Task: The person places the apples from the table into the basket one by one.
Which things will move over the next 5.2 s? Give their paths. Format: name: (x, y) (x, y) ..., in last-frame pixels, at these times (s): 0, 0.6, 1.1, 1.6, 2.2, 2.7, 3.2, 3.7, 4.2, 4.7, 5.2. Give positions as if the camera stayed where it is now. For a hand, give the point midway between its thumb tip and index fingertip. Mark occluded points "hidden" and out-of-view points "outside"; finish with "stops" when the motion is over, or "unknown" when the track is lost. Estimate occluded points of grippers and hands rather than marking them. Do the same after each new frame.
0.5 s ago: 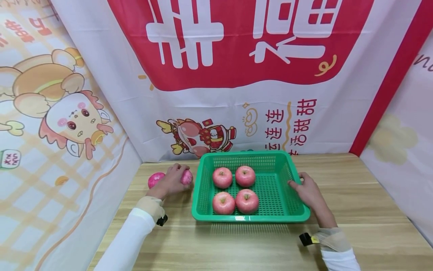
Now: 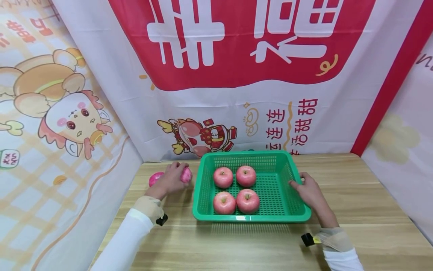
large purplish-pink apple: (184, 175) (186, 175) (185, 176) (184, 176) (185, 176) (187, 177) (189, 177) (190, 176) (192, 175) (194, 173) (196, 173)
left hand: (186, 174) (188, 174) (186, 175) (185, 174) (186, 174) (190, 175) (191, 175) (192, 173) (194, 172) (197, 172) (198, 171)

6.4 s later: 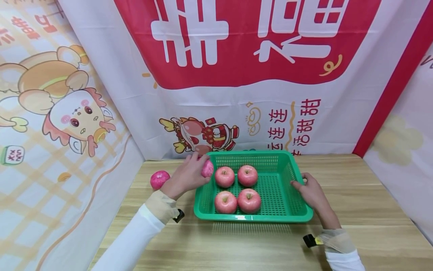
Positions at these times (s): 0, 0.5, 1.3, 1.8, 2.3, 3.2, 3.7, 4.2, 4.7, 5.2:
large purplish-pink apple: (206, 169) (209, 169) (215, 168) (221, 167) (226, 168) (235, 169) (240, 169) (245, 169) (250, 168) (254, 167)
left hand: (207, 167) (210, 167) (217, 167) (222, 166) (228, 167) (237, 169) (243, 169) (248, 168) (251, 169) (254, 165)

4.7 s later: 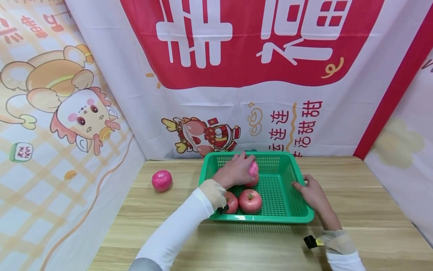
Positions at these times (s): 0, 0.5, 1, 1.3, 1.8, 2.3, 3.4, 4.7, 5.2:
large purplish-pink apple: (251, 169) (255, 167) (258, 167) (260, 168) (263, 168) (266, 169) (272, 169) (275, 172) (276, 173)
left hand: (253, 169) (255, 166) (259, 166) (260, 167) (264, 167) (266, 167) (273, 168) (274, 171) (276, 173)

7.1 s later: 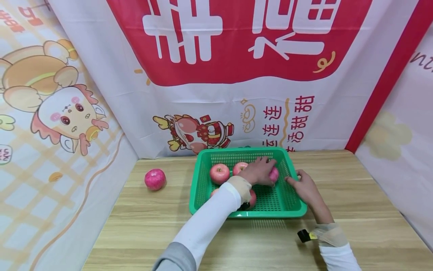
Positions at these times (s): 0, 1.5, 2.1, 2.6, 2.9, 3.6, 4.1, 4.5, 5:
left hand: (272, 172) (248, 172) (233, 171) (217, 174) (205, 173) (180, 171) (162, 173) (156, 174) (156, 174)

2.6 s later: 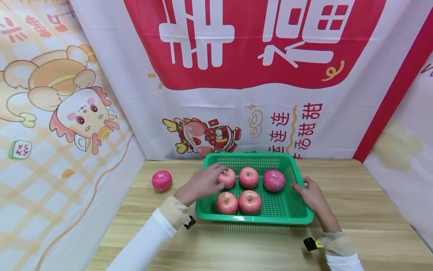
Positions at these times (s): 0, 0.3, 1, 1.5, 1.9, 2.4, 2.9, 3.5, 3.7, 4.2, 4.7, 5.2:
bright magenta apple: (162, 181) (162, 181) (162, 181) (162, 181) (163, 179) (163, 178) (164, 178) (165, 179) (166, 179) (167, 179) (168, 179) (170, 177)
left hand: (224, 177) (212, 175) (188, 173) (170, 174) (164, 175) (164, 176) (165, 177) (166, 178) (167, 178) (169, 178) stops

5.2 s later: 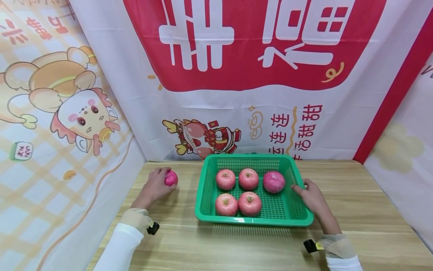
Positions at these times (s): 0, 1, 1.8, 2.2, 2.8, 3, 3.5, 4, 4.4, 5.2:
bright magenta apple: (170, 178) (177, 175) (183, 173) (187, 171) (192, 171) (194, 170) (200, 169) (208, 168) (215, 168) (226, 171)
left hand: (170, 177) (178, 174) (183, 172) (187, 171) (193, 169) (195, 169) (202, 167) (209, 166) (215, 167) (228, 171)

